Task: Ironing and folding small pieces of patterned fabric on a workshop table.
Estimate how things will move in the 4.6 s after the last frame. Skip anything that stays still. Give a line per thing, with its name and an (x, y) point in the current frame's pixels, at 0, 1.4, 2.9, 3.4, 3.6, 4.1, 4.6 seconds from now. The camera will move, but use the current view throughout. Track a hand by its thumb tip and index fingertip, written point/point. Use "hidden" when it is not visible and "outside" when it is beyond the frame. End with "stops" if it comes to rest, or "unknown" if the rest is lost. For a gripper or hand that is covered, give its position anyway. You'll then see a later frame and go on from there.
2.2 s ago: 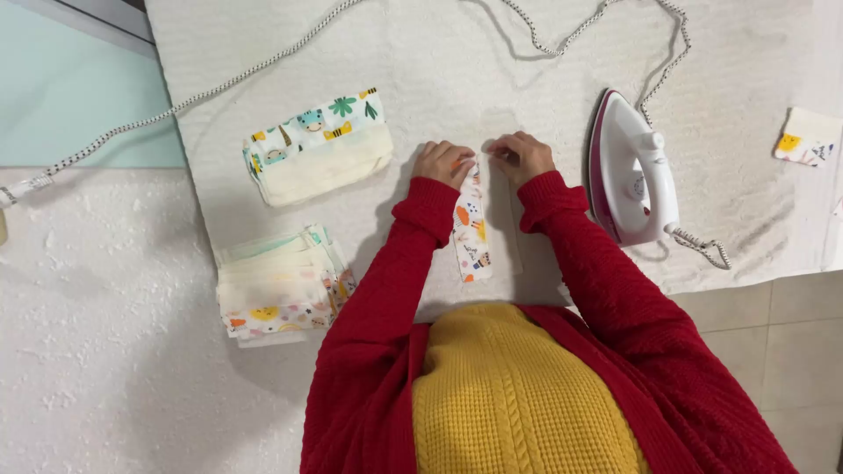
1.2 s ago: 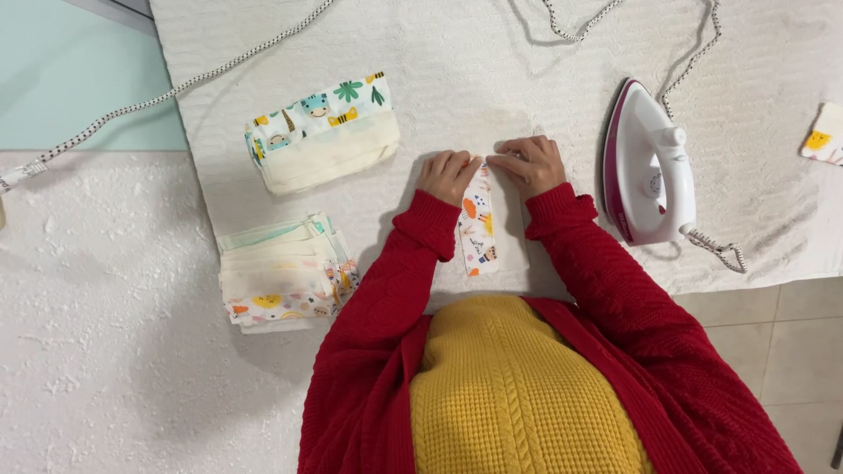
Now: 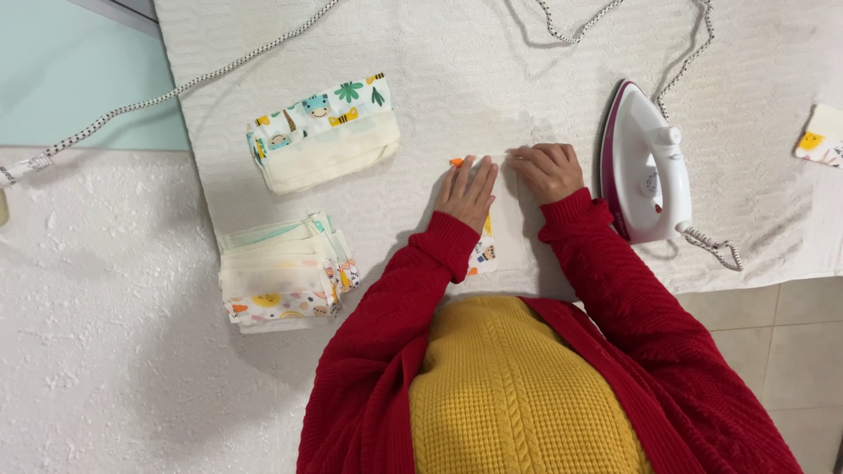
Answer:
white and magenta corded iron: (645, 167) (574, 164) (501, 137) (496, 140) stops
left hand: (492, 198)/(494, 165) (508, 192)/(501, 161) (433, 185)/(429, 195) (429, 195)/(429, 187) stops
right hand: (521, 166)/(511, 156) (559, 169)/(592, 146) (476, 159)/(506, 133) stops

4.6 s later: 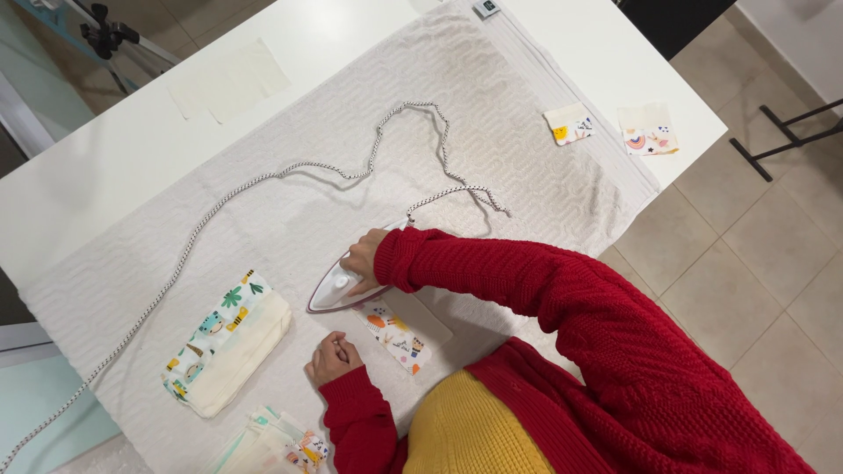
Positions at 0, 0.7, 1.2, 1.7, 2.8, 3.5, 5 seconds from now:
white and magenta corded iron: (361, 273) (360, 274) (392, 264) (422, 256) (409, 277) (377, 271) (366, 277)
left hand: (342, 342)/(342, 337) (341, 344)/(340, 339) (351, 346)/(345, 335) (377, 324)/(348, 301) (336, 309)/(335, 310) (329, 334)/(325, 323) (328, 338)/(332, 334)
right hand: (350, 299)/(365, 268) (349, 302)/(361, 270) (379, 278)/(395, 251) (410, 260)/(437, 239) (404, 295)/(420, 267) (366, 292)/(388, 267) (358, 302)/(380, 276)

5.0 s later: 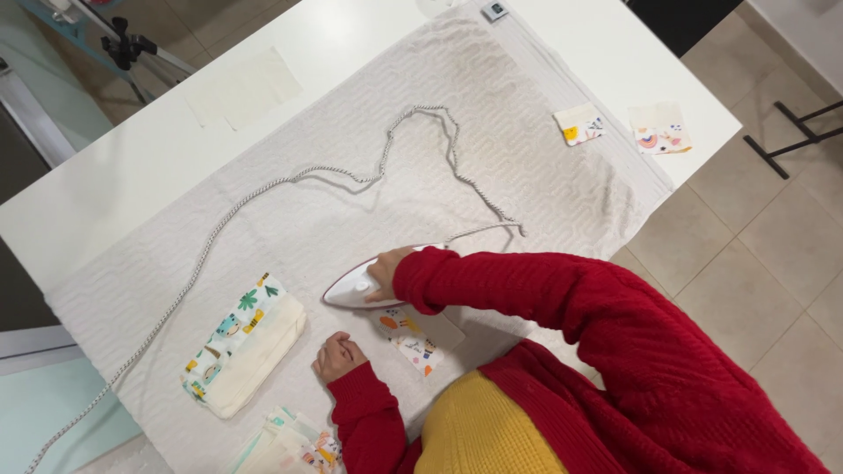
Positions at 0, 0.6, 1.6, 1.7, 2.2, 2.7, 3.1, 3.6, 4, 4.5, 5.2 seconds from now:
white and magenta corded iron: (379, 280) (444, 263) (456, 248) stops
cream fabric piece with colorful printed strip: (414, 328) (414, 328) (392, 314) (380, 310) (383, 338) (384, 330) (392, 333) (391, 337) stops
left hand: (342, 341)/(345, 337) (371, 314)/(357, 295) (370, 291)/(360, 279) (351, 302)/(334, 284) (387, 385)/(370, 365) (398, 376)/(397, 370) (374, 337)/(371, 338) (348, 316)/(340, 308) (344, 317)/(345, 309) (343, 321)/(344, 313) (363, 328)/(349, 309)
right hand: (371, 306)/(392, 280) (428, 268)/(455, 249) (399, 332)/(392, 301) (407, 335)/(399, 316) (370, 303)/(362, 282) (368, 300)/(355, 282) (374, 298)/(363, 282) (380, 291)/(375, 285) (377, 291)/(371, 286) (370, 303)/(367, 300) (372, 305)/(362, 304)

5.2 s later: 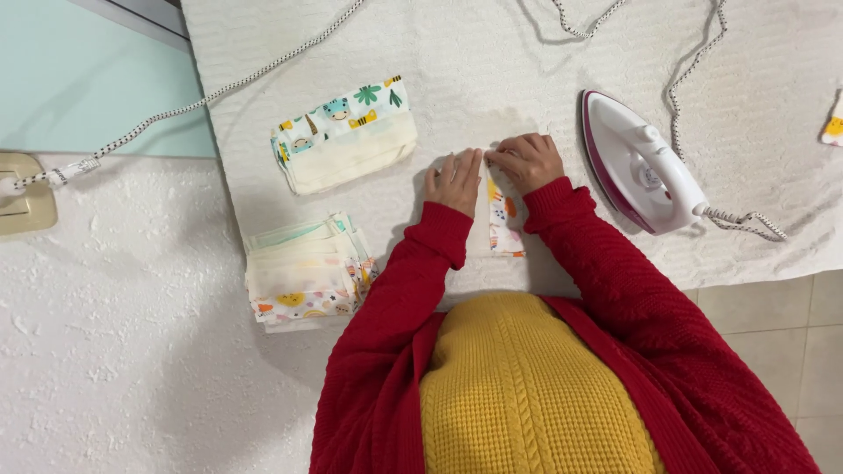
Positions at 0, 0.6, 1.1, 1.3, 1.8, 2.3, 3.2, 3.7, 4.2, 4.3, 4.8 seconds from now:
white and magenta corded iron: (641, 166) (641, 166) (641, 166) (641, 166) (641, 166) (588, 175) (571, 153) (543, 139) (502, 134) stops
left hand: (475, 177)/(476, 150) (478, 181)/(484, 152) (481, 183)/(485, 153) (482, 181)/(485, 153) (494, 182)/(490, 149) (496, 180)/(493, 146) (489, 179)/(481, 145) (472, 179)/(461, 149) (430, 180)/(431, 173) (432, 181)/(433, 172) (442, 182)/(450, 184)
right hand: (500, 160)/(493, 153) (521, 162)/(517, 154) (513, 151)/(511, 145) (514, 151)/(511, 144) (608, 146)/(629, 115) (567, 184)/(604, 174) (551, 166)/(591, 147) (525, 158)/(559, 138) (482, 161)/(513, 132) stops

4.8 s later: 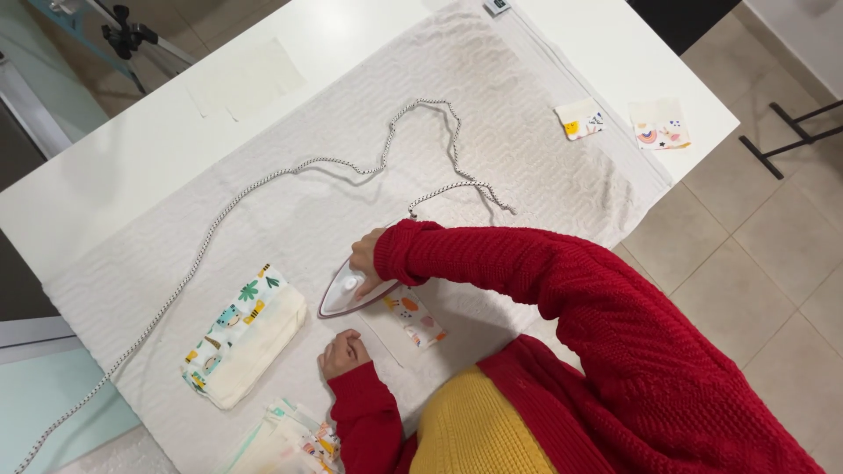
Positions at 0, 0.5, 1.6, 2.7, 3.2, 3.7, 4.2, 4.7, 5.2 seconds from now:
white and magenta corded iron: (365, 275) (364, 275) (363, 276) (363, 275) (363, 275) (363, 275) (362, 275) (364, 279) (397, 273)
left hand: (349, 339)/(356, 335) (350, 339)/(356, 336) (350, 339)/(355, 336) (349, 337)/(355, 335) (350, 337)/(355, 335) (350, 337)/(354, 336) (350, 338)/(354, 336) (356, 340)/(358, 338) (347, 361)/(348, 362)
right hand: (359, 302)/(374, 269) (360, 305)/(377, 271) (358, 303)/(375, 271) (358, 301)/(372, 270) (358, 302)/(373, 271) (358, 302)/(374, 271) (357, 302)/(374, 270) (359, 306)/(374, 270) (391, 286)/(410, 254)

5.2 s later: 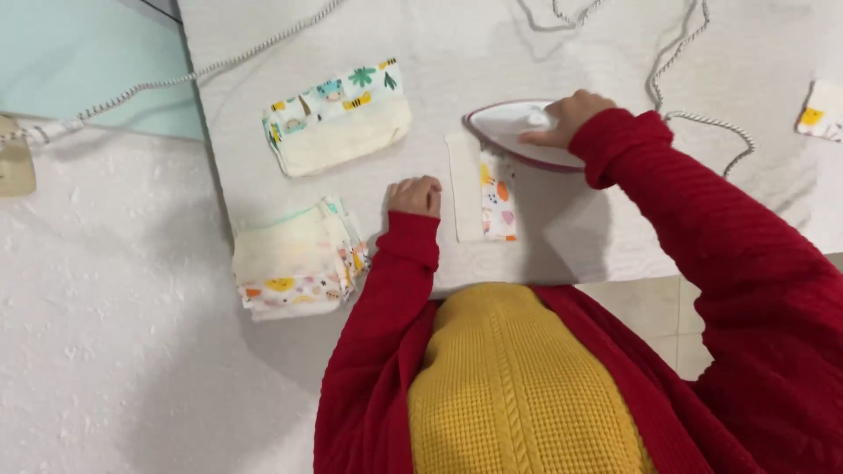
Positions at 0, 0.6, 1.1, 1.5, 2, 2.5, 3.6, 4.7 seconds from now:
white and magenta corded iron: (536, 134) (559, 234) (537, 211) (562, 203) (564, 207) (565, 209) (553, 206) (604, 242)
left hand: (434, 189)/(435, 190) (435, 224)/(439, 216) (437, 231)/(436, 220) (454, 220)/(461, 221) (456, 224)/(463, 225) (454, 225)/(462, 226) (449, 227)/(456, 227) (457, 146)/(457, 140)
right hand: (521, 143)/(554, 123) (546, 250)/(570, 226) (519, 230)/(551, 213) (537, 227)/(573, 210) (539, 232)/(576, 215) (537, 235)/(572, 215) (532, 232)/(565, 215) (590, 247)/(625, 235)

